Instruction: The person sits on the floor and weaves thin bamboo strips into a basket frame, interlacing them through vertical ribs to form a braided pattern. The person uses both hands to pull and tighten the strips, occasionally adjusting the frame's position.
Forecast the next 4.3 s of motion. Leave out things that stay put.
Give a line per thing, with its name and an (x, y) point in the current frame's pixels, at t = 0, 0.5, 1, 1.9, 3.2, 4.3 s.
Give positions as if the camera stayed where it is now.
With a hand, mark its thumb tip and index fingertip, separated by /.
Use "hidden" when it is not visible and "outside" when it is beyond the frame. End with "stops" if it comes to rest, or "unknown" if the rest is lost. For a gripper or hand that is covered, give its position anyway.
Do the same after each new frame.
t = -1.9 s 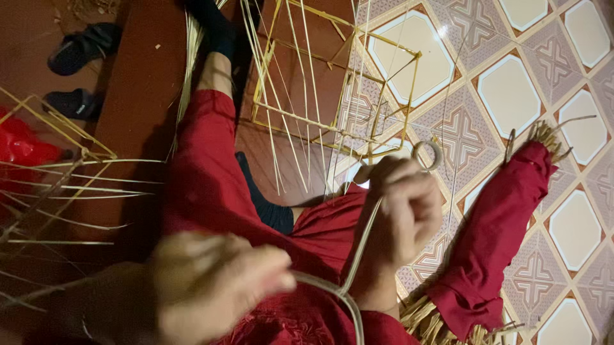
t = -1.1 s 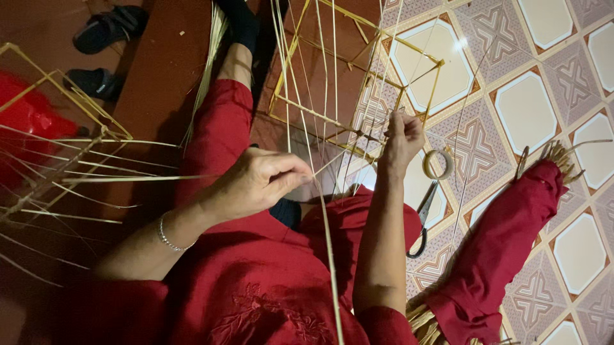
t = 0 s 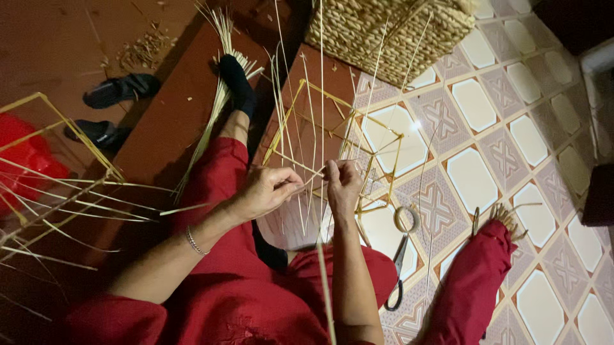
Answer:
thin pale bamboo strip: (314, 178) (308, 172) (300, 174) (302, 170) (287, 180) (341, 339)
left hand: (300, 185)/(301, 185) (294, 177)/(294, 178) (293, 177)/(291, 178) (295, 175)/(294, 174) (290, 175)/(292, 179) outside
right hand: (330, 161)/(329, 167) (341, 154)/(334, 158) (308, 169)/(305, 173) (310, 154)/(315, 162) (290, 169)/(284, 171) outside

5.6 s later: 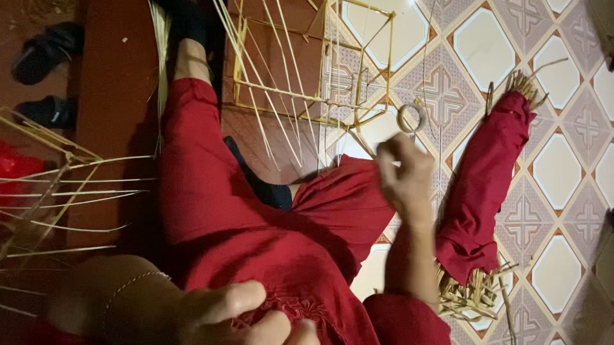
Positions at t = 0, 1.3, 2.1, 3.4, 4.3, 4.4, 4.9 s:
thin pale bamboo strip: (288, 321) (314, 152) (376, 78) (354, 105) (361, 97) (362, 96) hidden
flat dried straw binding strand: (361, 144) (361, 144) (356, 130) (370, 116) (387, 61) (379, 66) (376, 72)
left hand: (296, 325)/(295, 330) (308, 155)/(310, 142) (384, 57)/(383, 60) (364, 94)/(363, 89) (353, 105)/(366, 96) (354, 106)/(362, 102) (357, 107)/(355, 111)
right hand: (386, 149)/(384, 152) (318, 157)/(319, 147) (351, 121)/(353, 119) (385, 112)/(381, 123) (418, 72)/(384, 79) (405, 81)/(386, 95) (353, 124)/(352, 123)

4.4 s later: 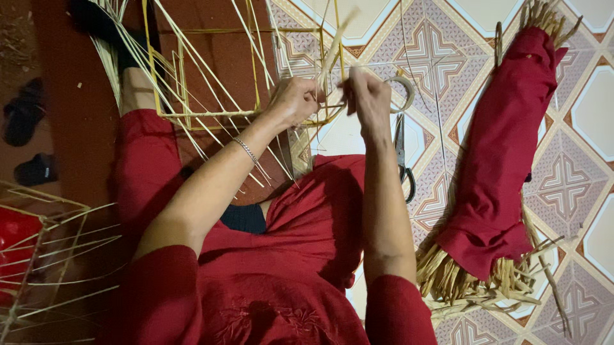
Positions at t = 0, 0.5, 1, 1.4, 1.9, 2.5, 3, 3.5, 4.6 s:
flat dried straw binding strand: (334, 50) (333, 57) (320, 118) (324, 129) (340, 104) (343, 63) (331, 117) (344, 91) (332, 116)
left hand: (311, 105)/(320, 97) (315, 105)/(314, 110) (315, 108)/(321, 106) (318, 103)/(322, 100) (321, 112)/(324, 97) (312, 114)/(327, 114) (322, 112)/(327, 99) (319, 113)/(334, 88) (323, 113)/(328, 104)
right hand: (356, 66)/(343, 86) (317, 125)/(317, 123) (312, 129)/(328, 118) (326, 130)/(327, 135) (351, 98)/(360, 99) (349, 82)/(352, 80) (329, 133)/(339, 130) (349, 82)/(353, 84) (331, 122)/(338, 126)

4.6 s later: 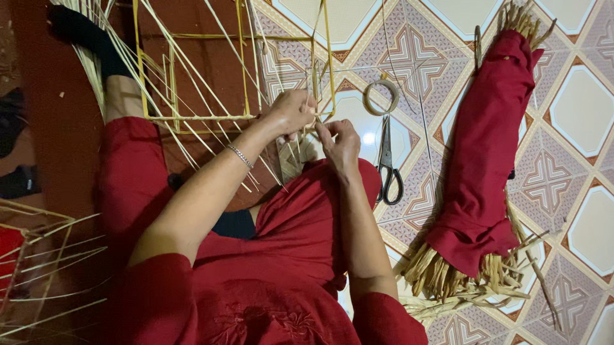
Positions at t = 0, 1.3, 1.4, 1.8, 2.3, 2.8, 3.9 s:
yellow box-shaped basket frame: (236, 59) (220, 51) (223, 49) (227, 65) stops
thin pale bamboo strip: (396, 79) (405, 72) (405, 70) (414, 70) (353, 107) (293, 139) (246, 124)
flat dried straw binding strand: (318, 120) (316, 136) stops
black-handled scissors: (386, 161) (390, 135) stops
left hand: (309, 117)/(314, 108) (285, 126)/(278, 90) (286, 129)/(281, 94) (292, 142)/(293, 118) (359, 102)/(357, 106) (310, 133)/(310, 139) (286, 120)/(290, 112)
right hand: (317, 125)/(325, 130) (404, 83)/(409, 81) (400, 83)/(406, 83) (408, 88)/(409, 92) (355, 120)/(353, 126) (328, 113)/(327, 115) (296, 168)/(293, 158)

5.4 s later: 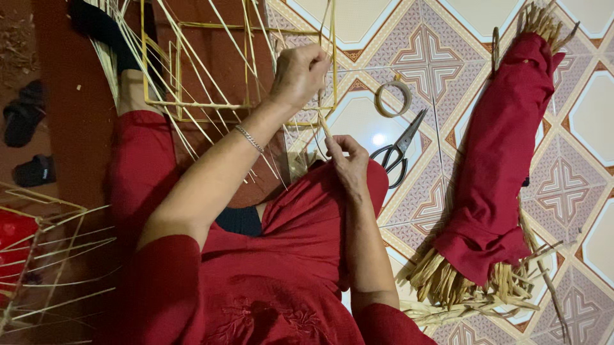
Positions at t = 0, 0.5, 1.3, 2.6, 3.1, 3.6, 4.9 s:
flat dried straw binding strand: (325, 128) (331, 125) (340, 100) (317, 121) (325, 119) (331, 88) (333, 106)
left hand: (324, 57)/(323, 73) (324, 89)/(318, 96) (320, 105)/(328, 103) (319, 94)/(313, 103) (313, 111)/(321, 102) (316, 111)/(325, 95) (320, 109)/(324, 97)
right hand: (329, 140)/(329, 142) (339, 137)/(335, 137) (369, 87)/(346, 100) (314, 128)/(321, 125) (331, 124)/(334, 123) (332, 84)/(342, 80) (341, 101)/(343, 95)

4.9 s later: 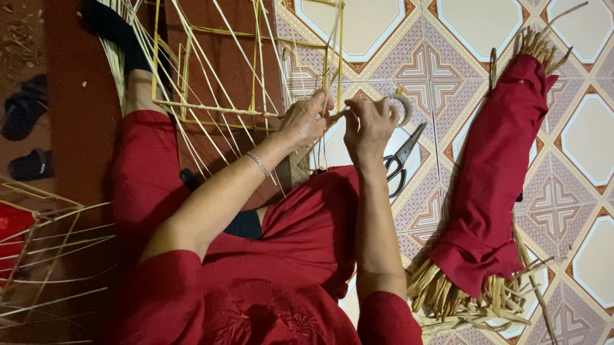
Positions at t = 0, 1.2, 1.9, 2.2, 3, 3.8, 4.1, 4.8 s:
flat dried straw binding strand: (338, 115) (326, 137) (342, 122) (346, 108) (348, 105) (343, 112) (351, 119) (346, 130)
left hand: (325, 117)/(329, 105) (318, 129)/(329, 112) (330, 126)/(331, 111) (338, 116)/(335, 117) (341, 114)/(330, 115) (340, 120)/(336, 109) (338, 117)/(335, 118) (335, 118)/(332, 120)
right hand: (346, 110)/(348, 105) (344, 138)/(345, 135) (353, 129)/(355, 119) (353, 109)/(353, 102) (358, 102)/(362, 96) (348, 97)/(345, 105) (352, 112)/(356, 121) (352, 147)/(353, 143)

